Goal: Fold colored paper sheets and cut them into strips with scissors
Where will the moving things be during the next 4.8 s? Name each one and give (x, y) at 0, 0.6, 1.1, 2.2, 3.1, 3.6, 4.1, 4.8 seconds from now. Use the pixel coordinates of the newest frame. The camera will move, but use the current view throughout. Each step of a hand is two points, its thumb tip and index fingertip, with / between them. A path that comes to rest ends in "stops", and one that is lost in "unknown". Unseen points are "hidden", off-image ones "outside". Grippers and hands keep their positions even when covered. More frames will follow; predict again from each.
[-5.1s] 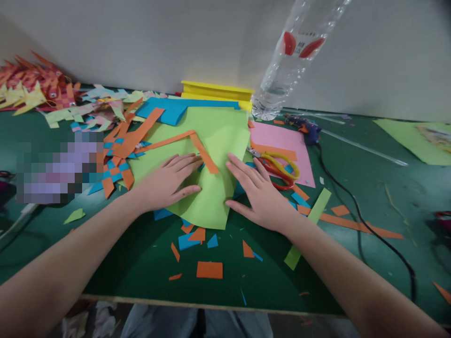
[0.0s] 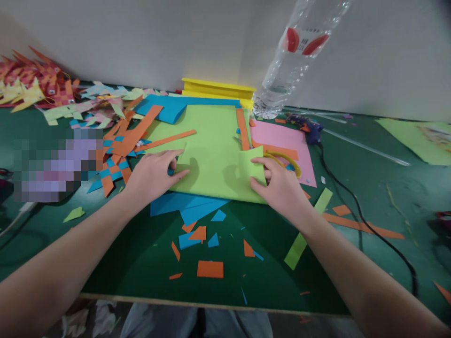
light green paper sheet: (218, 174) (220, 175) (220, 175) (219, 174) (218, 168) (225, 105) (232, 134) (230, 135)
left hand: (186, 170)/(183, 154) (194, 179)/(198, 181) (200, 187)/(200, 180) (203, 192)/(209, 187) (195, 187)/(206, 182) (175, 151)/(178, 138) (191, 158)/(195, 149) (202, 177)/(200, 162)
right hand: (253, 179)/(251, 164) (252, 180)/(250, 165) (251, 180)/(249, 167) (253, 175)/(252, 164) (258, 168)/(255, 171) (257, 183)/(259, 157) (236, 180)/(234, 176) (240, 179)/(241, 175)

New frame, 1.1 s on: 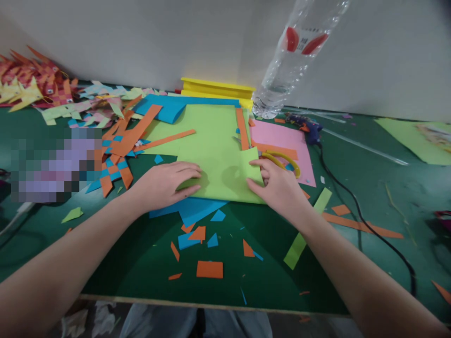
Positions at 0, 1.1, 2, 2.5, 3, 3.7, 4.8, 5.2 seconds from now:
light green paper sheet: (219, 175) (219, 174) (217, 168) (224, 105) (231, 133) (230, 135) (223, 132) (224, 132)
left hand: (199, 187)/(199, 180) (203, 192)/(208, 187) (194, 187)/(205, 182) (174, 151)/(177, 137) (190, 158)/(194, 149) (202, 177)/(199, 162) (199, 174)/(198, 159) (197, 174)/(197, 156)
right hand: (250, 180)/(249, 166) (253, 175)/(251, 164) (258, 167)/(254, 171) (257, 183)/(259, 156) (236, 180)/(233, 176) (239, 179)/(240, 175) (243, 170)/(246, 181) (241, 173)/(247, 181)

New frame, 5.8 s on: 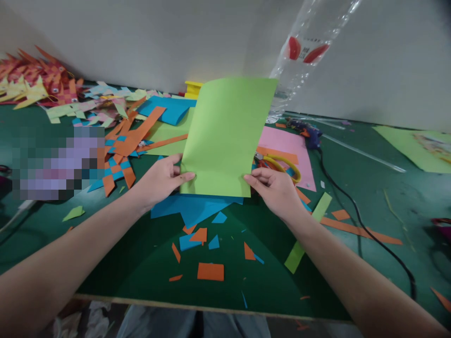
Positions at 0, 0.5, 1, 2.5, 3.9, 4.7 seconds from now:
light green paper sheet: (227, 136) (227, 136) (228, 135) (233, 112) (216, 148) (214, 143)
left hand: (202, 178)/(199, 159) (199, 175)/(198, 159) (201, 178)/(198, 158) (197, 164)/(189, 175) (192, 161)/(179, 180) (186, 153)/(183, 169)

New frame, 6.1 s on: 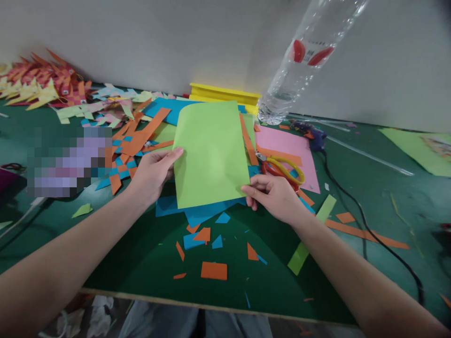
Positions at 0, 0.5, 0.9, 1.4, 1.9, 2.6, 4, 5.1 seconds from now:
light green paper sheet: (210, 154) (203, 152) (204, 160) (204, 161) (203, 160) (203, 162) (200, 171) (224, 128)
left hand: (185, 150)/(185, 159) (196, 160)/(191, 151) (194, 158)/(190, 152) (183, 149)/(185, 149) (176, 147)/(179, 152) (172, 150)/(168, 153) (153, 136)/(158, 142) (207, 177)/(200, 180)
right hand: (239, 187)/(252, 199) (239, 190)/(251, 199) (240, 188)/(252, 197) (242, 185)/(251, 196) (242, 186)/(251, 196) (242, 187)/(252, 197) (244, 191)/(256, 199) (254, 175)/(253, 175)

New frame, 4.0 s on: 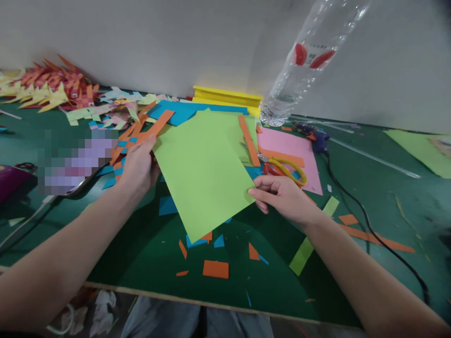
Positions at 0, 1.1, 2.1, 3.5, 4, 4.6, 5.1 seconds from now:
light green paper sheet: (203, 172) (226, 130) (242, 127) (226, 151) (223, 146) (232, 158) (225, 182)
left hand: (157, 138)/(162, 143) (209, 178)/(202, 180) (205, 172)/(189, 180) (200, 165)/(199, 172) (197, 159)/(189, 174) (200, 165)/(190, 182) (205, 173)/(202, 166)
right hand: (246, 191)/(258, 199) (256, 175)/(255, 176) (255, 176)/(259, 191) (247, 182)/(260, 202) (245, 188)/(258, 205) (251, 179)/(250, 187) (246, 190)/(246, 199)

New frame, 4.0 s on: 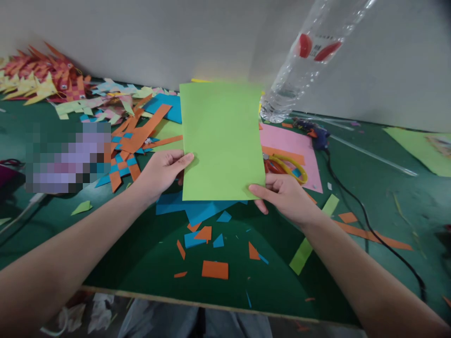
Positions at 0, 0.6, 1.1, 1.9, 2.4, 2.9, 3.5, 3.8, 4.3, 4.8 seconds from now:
light green paper sheet: (223, 143) (232, 155) (225, 180) (222, 195) (220, 200) (220, 199) (215, 151) (214, 140) (224, 147) (213, 155)
left hand: (195, 156)/(187, 172) (199, 162)/(188, 180) (204, 170)/(201, 163) (199, 160)/(197, 161) unknown
right hand: (246, 186)/(259, 204) (252, 177)/(250, 185) (246, 189)/(247, 197) (242, 197)/(261, 206) (242, 198)/(264, 206) (242, 201)/(257, 208) (264, 164)/(262, 177) (257, 171)/(254, 183) (253, 173)/(248, 168) (254, 171)/(252, 180)

